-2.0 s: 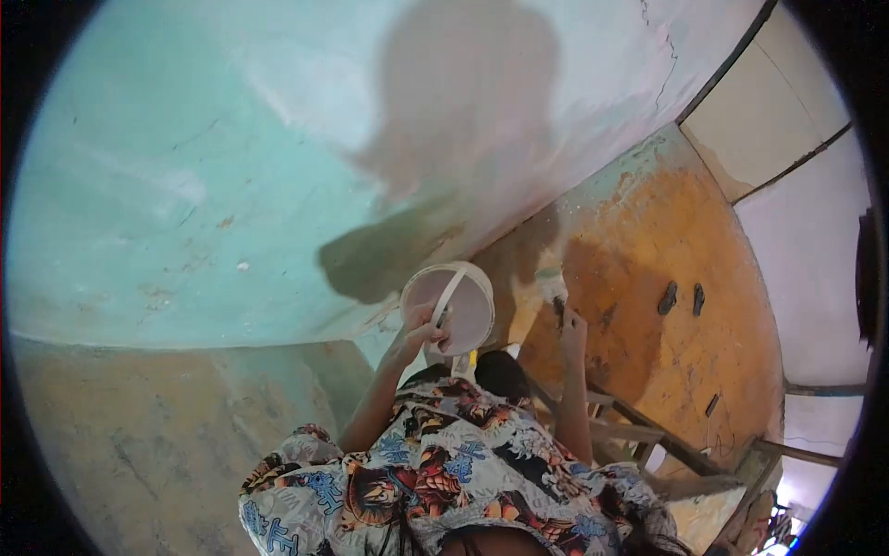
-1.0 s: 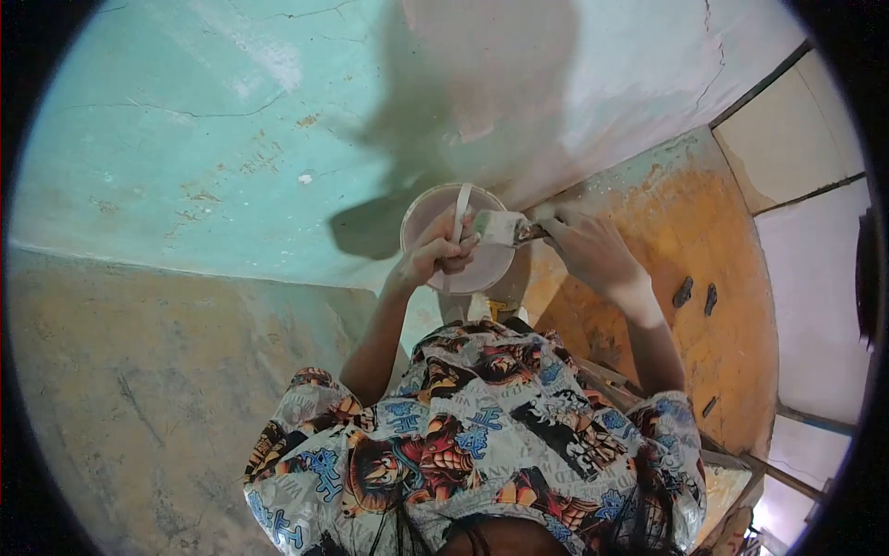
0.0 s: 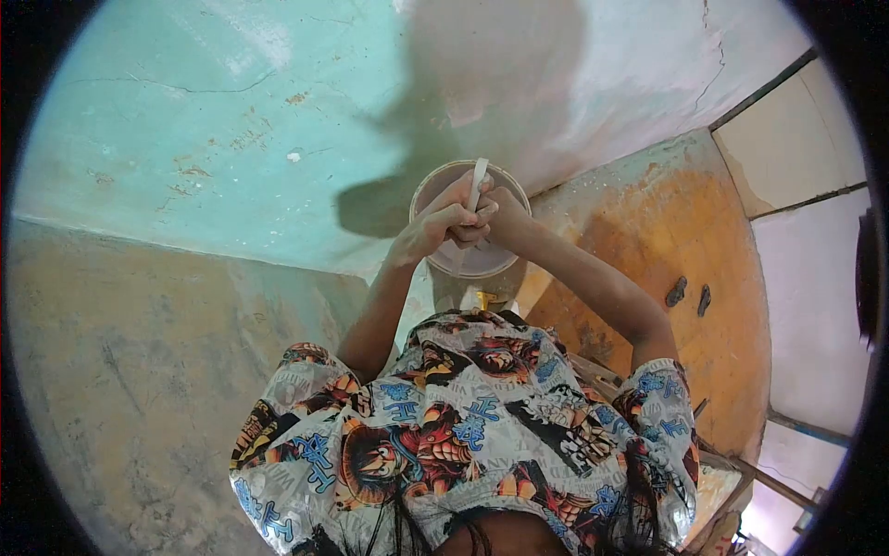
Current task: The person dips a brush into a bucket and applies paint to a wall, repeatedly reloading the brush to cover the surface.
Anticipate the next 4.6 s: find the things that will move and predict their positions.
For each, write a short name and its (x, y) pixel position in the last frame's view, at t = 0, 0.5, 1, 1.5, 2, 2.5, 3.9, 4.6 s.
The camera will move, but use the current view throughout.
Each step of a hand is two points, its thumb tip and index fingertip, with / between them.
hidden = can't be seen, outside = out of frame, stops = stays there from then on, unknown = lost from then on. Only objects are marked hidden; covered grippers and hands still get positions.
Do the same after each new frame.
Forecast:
white paint bucket: (469, 220) (461, 215) (459, 214) (471, 207) (478, 203) (482, 201) (499, 204) (516, 215)
paintbrush with dark handle: (491, 228) (516, 226) (541, 214) (571, 197) (589, 187) (599, 180) (530, 239) (539, 245)
left hand: (471, 219)/(485, 195) (466, 217)/(480, 193) (463, 213)/(473, 190) (474, 206)/(483, 186) (481, 203)/(491, 182) (483, 198)/(493, 178) (488, 208)/(495, 187) (496, 215)/(497, 200)
right hand: (471, 221)/(470, 220) (546, 235)/(545, 224) (576, 242)/(580, 229) (612, 235)/(617, 218) (626, 227)/(633, 208) (635, 223)/(644, 205) (549, 262)/(556, 249) (559, 262)/(558, 257)

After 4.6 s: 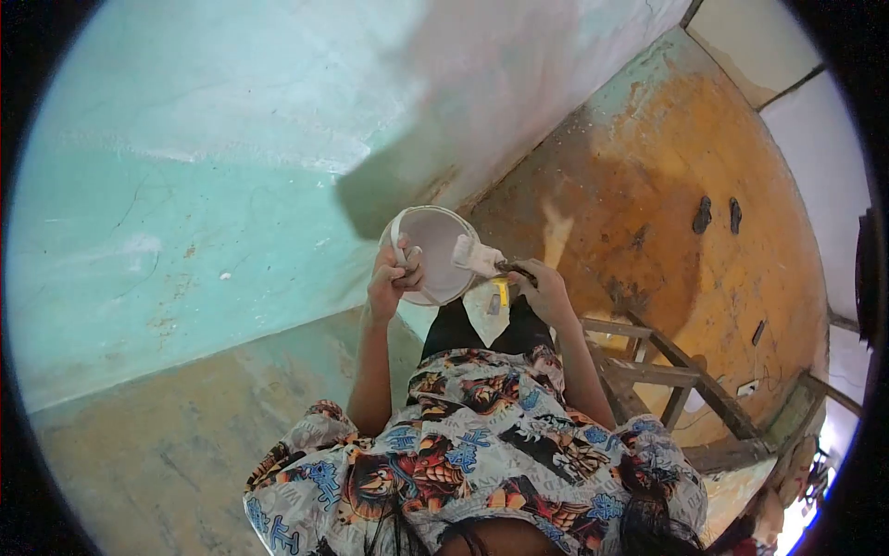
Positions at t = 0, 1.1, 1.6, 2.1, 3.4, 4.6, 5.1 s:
white paint bucket: (431, 256) (465, 243) (452, 222) (441, 219) (428, 236) (419, 248) (425, 245)
paintbrush with dark handle: (488, 261) (520, 188) (491, 96) (458, 90) (446, 161) (446, 199) (447, 187)
left hand: (403, 269)/(407, 244) (447, 274)/(447, 260) (434, 256)/(434, 241) (431, 250)/(431, 237) (410, 273)/(403, 263) (398, 288)/(394, 272) (403, 280)/(400, 270)
right hand: (514, 275)/(516, 266) (532, 208)/(530, 202) (507, 119)/(501, 116) (474, 108)/(474, 106) (457, 175)/(458, 173) (455, 209)/(456, 210) (454, 200)/(455, 205)

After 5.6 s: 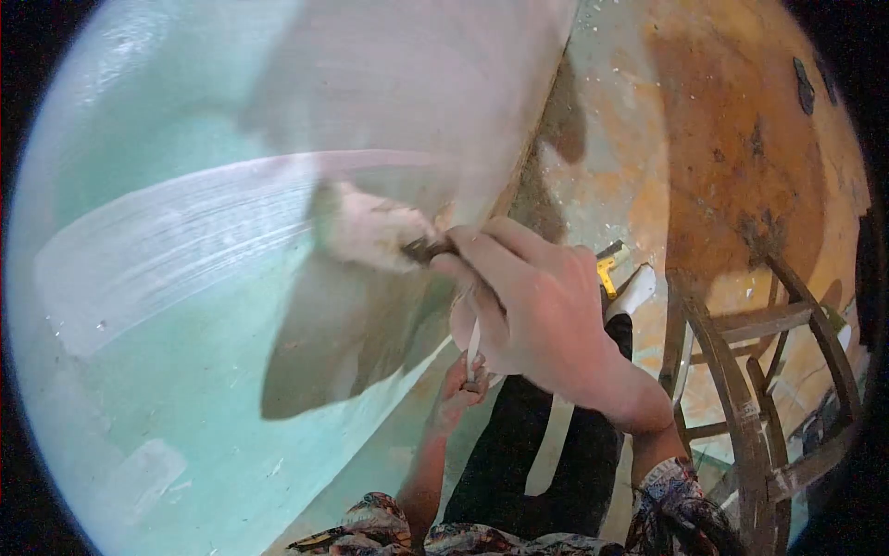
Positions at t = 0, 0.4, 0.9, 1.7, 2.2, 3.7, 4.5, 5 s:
white paint bucket: (469, 322) (509, 297) (489, 308) (505, 295) (478, 317) (494, 303) (520, 280) (502, 288)
paintbrush with dark handle: (396, 236) (65, 365) (447, 190) (526, 191) (452, 203) (523, 186) (169, 226) (506, 173)
left hand: (479, 397)/(476, 368) (478, 402)/(474, 374) (470, 386)/(467, 362) (479, 370)/(473, 351) (461, 382)/(466, 353) (480, 366)/(474, 348) (473, 379)/(475, 356) (485, 354)/(477, 340)
right hand: (450, 276)/(465, 252) (151, 379)/(154, 330) (478, 205)/(477, 196) (544, 201)/(545, 199) (479, 223)/(487, 221) (535, 194)/(541, 192) (238, 239)/(267, 209) (518, 181)/(517, 175)

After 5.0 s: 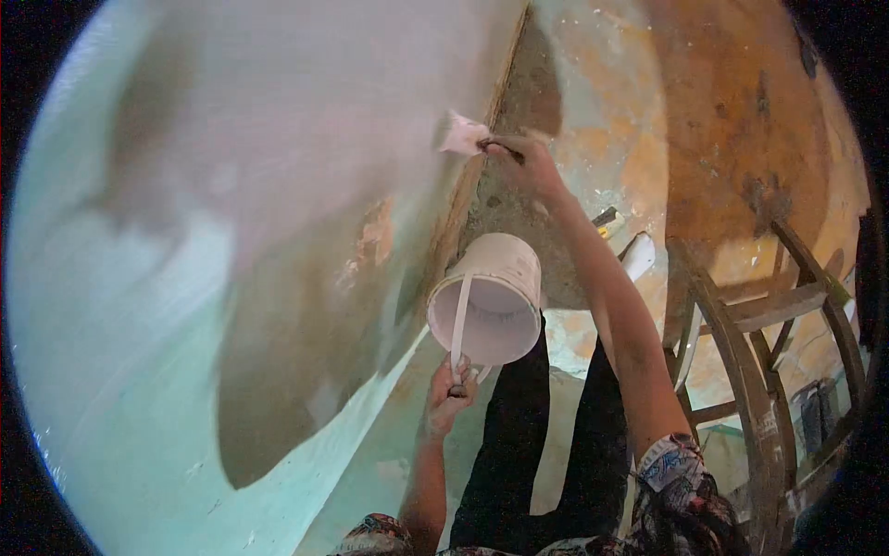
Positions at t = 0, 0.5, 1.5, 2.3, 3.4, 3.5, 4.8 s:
white paint bucket: (485, 299) (449, 343) hidden hidden hidden hidden hidden
paintbrush with dark handle: (475, 139) (563, 218) hidden hidden hidden hidden hidden
left hand: (471, 391)/(459, 371) (445, 435)/(441, 405) unknown
right hand: (493, 148)/(490, 141) (572, 230)/(577, 225) unknown

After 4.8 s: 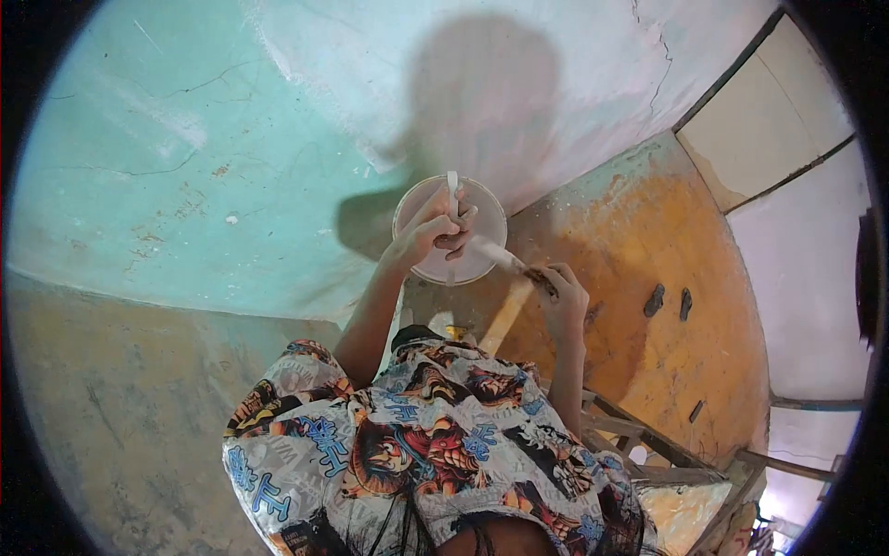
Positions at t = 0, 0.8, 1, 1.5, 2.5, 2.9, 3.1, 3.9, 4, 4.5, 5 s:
white paint bucket: (450, 229) (437, 238) (439, 235) (441, 235) (442, 230) (446, 235) (447, 234) (455, 237) (457, 237) (466, 237) (484, 247)
paintbrush with dark handle: (510, 263) (502, 261) (500, 265) (501, 265) (502, 258) (509, 263) (507, 261) (504, 267) (503, 268) (497, 277) (508, 291)
left hand: (454, 228)/(468, 199) (437, 242)/(450, 210) (437, 238)/(448, 206) (440, 237)/(450, 207) (440, 233)/(450, 203) (443, 236)/(453, 208) (445, 237)/(454, 207) (445, 238)/(455, 215) (445, 239)/(454, 213) (450, 241)/(458, 220) (466, 248)/(466, 235)
right hand: (543, 285)/(542, 268) (527, 287)/(527, 276) (525, 288)/(527, 277) (524, 287)/(525, 277) (527, 283)/(528, 275) (527, 285)/(529, 279) (528, 285)/(529, 278) (524, 290)/(526, 282) (524, 290)/(525, 281) (518, 297)/(520, 287) (523, 314)/(527, 302)

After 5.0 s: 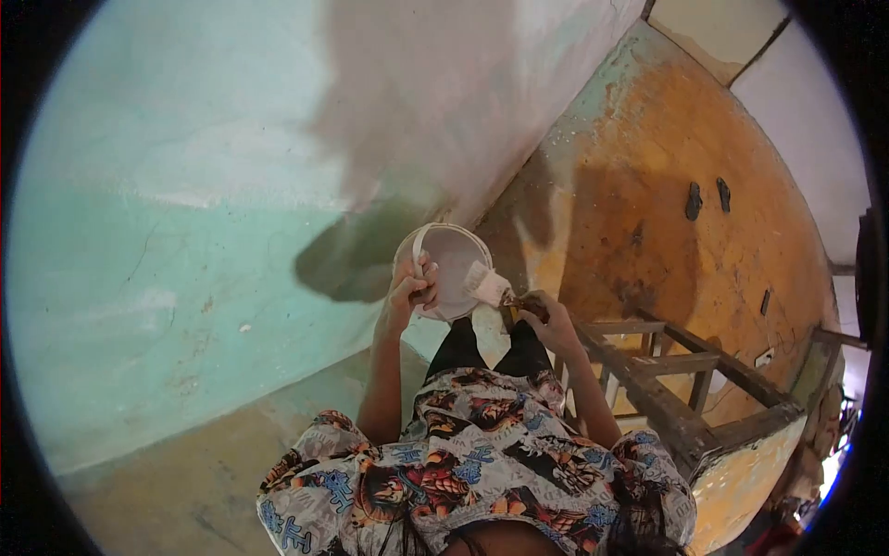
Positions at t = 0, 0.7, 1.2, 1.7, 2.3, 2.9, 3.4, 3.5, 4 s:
white paint bucket: (443, 272) (463, 293) (460, 280) (458, 270) (457, 277) (455, 280) (457, 279) (453, 279) (469, 272)
paintbrush with dark handle: (500, 293) (487, 199) (453, 165) (456, 184) (471, 245) (463, 236) (459, 211) (458, 200) (424, 128)
left hand: (422, 284)/(423, 265) (456, 318)/(458, 307) (448, 320)/(451, 306) (446, 313)/(444, 301) (442, 317)/(435, 313) (443, 319)/(432, 309) (441, 315)/(437, 306) (440, 315)/(437, 305) (442, 316)/(444, 304)
right hand: (524, 312)/(524, 297) (505, 214)/(502, 209) (476, 183)/(474, 178) (472, 196)/(472, 192) (481, 253)/(485, 257) (469, 244)/(474, 249) (470, 225)/(473, 230) (469, 216)/(473, 220) (450, 165)/(457, 154)

